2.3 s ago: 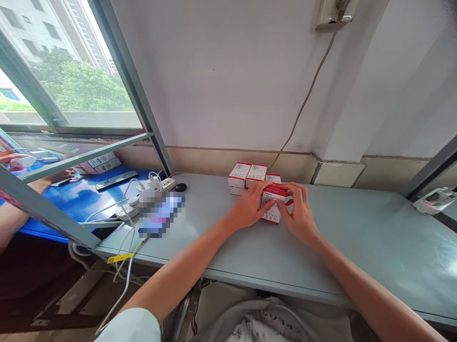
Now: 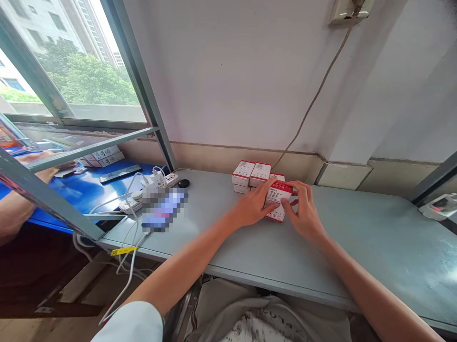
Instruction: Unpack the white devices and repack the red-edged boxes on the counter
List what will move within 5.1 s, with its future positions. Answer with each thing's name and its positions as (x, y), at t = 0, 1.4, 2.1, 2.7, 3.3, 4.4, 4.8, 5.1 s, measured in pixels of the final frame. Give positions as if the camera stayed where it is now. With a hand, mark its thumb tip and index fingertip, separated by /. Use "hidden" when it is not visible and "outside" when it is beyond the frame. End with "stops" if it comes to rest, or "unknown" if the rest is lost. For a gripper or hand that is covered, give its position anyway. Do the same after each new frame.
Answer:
right hand: (283, 199)/(286, 184) (281, 200)/(283, 192) (292, 190)/(291, 191) (287, 190)/(284, 188) (293, 189)/(286, 192) (302, 185)/(292, 195) stops

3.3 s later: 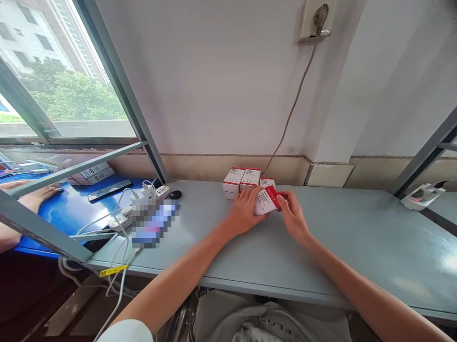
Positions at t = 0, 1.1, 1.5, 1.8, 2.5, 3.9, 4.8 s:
right hand: (281, 194)/(276, 196) (289, 189)/(282, 199) stops

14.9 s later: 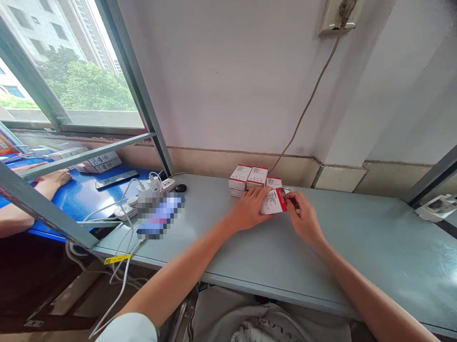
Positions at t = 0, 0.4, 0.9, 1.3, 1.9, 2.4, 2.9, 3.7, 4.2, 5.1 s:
left hand: (275, 216)/(275, 189) (275, 216)/(275, 189) (275, 216)/(275, 189) (275, 216)/(275, 189) (276, 217)/(275, 189) (276, 218)/(275, 189) (276, 219)/(275, 189) (272, 222)/(271, 198) (278, 219)/(272, 194) (275, 209)/(273, 185)
right hand: (288, 201)/(284, 202) (288, 201)/(284, 202) (288, 201)/(284, 202) (288, 201)/(284, 203) (288, 200)/(285, 202) (288, 200)/(285, 203) (289, 200)/(285, 203) (282, 207)/(279, 211) (284, 202)/(281, 203) (283, 199)/(282, 204)

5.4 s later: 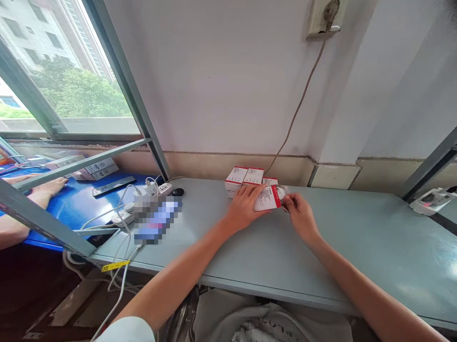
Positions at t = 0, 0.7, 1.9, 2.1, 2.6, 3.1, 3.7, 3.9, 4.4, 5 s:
red-edged white box: (266, 199) (267, 200) (264, 197) (261, 198) (264, 210) (267, 216) stops
white device in plastic wrap: (281, 194) (283, 195) (289, 195) (293, 192) (293, 191) (278, 199) (270, 196) (270, 193) (266, 193) (265, 197)
left hand: (272, 211)/(267, 185) (271, 213)/(267, 187) (269, 210)/(265, 185) (263, 209)/(263, 186) (258, 219)/(267, 201) (279, 217)/(272, 185) (273, 211)/(273, 186) (270, 207)/(271, 182) (267, 205)/(271, 185) (271, 210)/(269, 185)
right hand: (285, 193)/(284, 202) (301, 187)/(299, 196) (296, 188)/(293, 195) (303, 186)/(300, 192) (303, 186)/(300, 192) (284, 192)/(281, 198) (286, 192)/(284, 198) (289, 192)/(288, 193) (281, 194)/(274, 194) (289, 192)/(284, 193)

